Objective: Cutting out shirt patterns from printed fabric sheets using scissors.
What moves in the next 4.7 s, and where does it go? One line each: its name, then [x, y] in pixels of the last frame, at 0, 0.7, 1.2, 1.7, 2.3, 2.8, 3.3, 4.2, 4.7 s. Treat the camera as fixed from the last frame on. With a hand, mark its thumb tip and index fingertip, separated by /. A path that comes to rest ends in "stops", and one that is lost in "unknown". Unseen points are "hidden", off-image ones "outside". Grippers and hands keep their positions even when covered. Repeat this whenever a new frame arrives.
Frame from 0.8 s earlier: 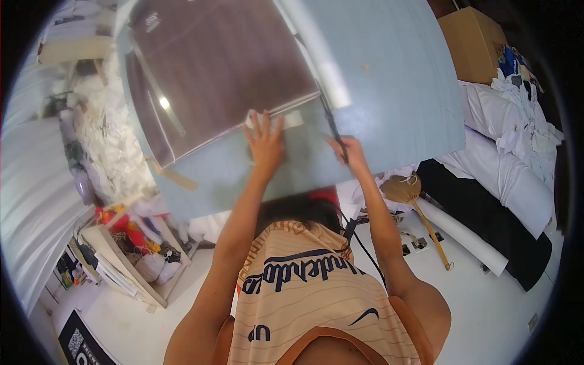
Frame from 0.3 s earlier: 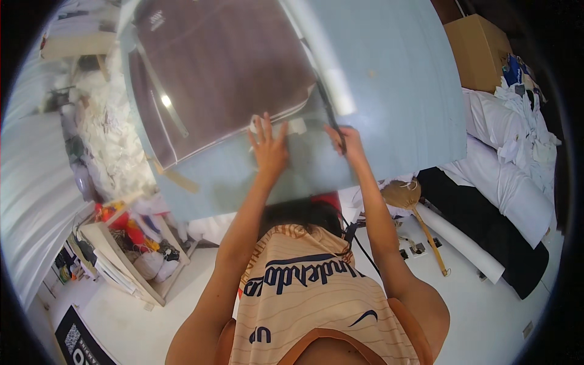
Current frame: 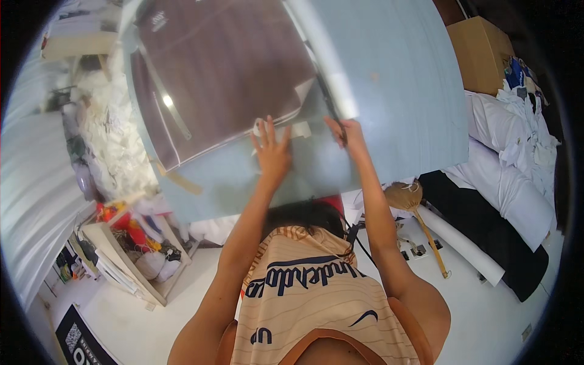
large black scissors: [333, 114] [317, 91] [324, 91] [317, 70] [306, 45] [292, 22] outside outside outside
brown shirt-pattern printed sheet: [226, 73] [209, 55] [220, 47] [221, 44] [220, 41] [217, 38] [211, 32] [212, 18] [210, 21]
left hand: [284, 145]/[290, 125] [370, 72]/[361, 49] [303, 88]/[295, 77] [309, 90]/[308, 86] [308, 90]/[306, 85] [307, 91]/[305, 85] [307, 88]/[305, 81] [308, 38]/[298, 35] [284, 27]/[274, 19]
right hand: [336, 120]/[335, 134] [324, 116]/[326, 125] [320, 105]/[334, 119] [313, 79]/[323, 92] [301, 53]/[314, 67] [296, 31]/[295, 37] outside/[282, 9] outside outside

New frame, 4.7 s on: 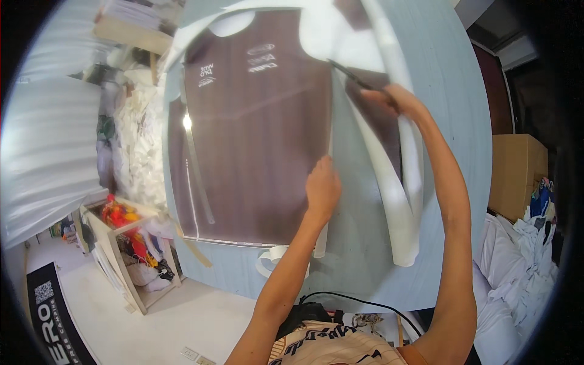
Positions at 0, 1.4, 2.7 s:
large black scissors: [360, 82] [342, 66] [292, 51]
brown shirt-pattern printed sheet: [259, 135] [255, 130] [231, 129]
left hand: [335, 173]/[328, 159] [331, 173]/[328, 163] [308, 174]/[303, 172]
right hand: [366, 95]/[386, 102] [348, 72]/[368, 81] [286, 52]/[293, 66]

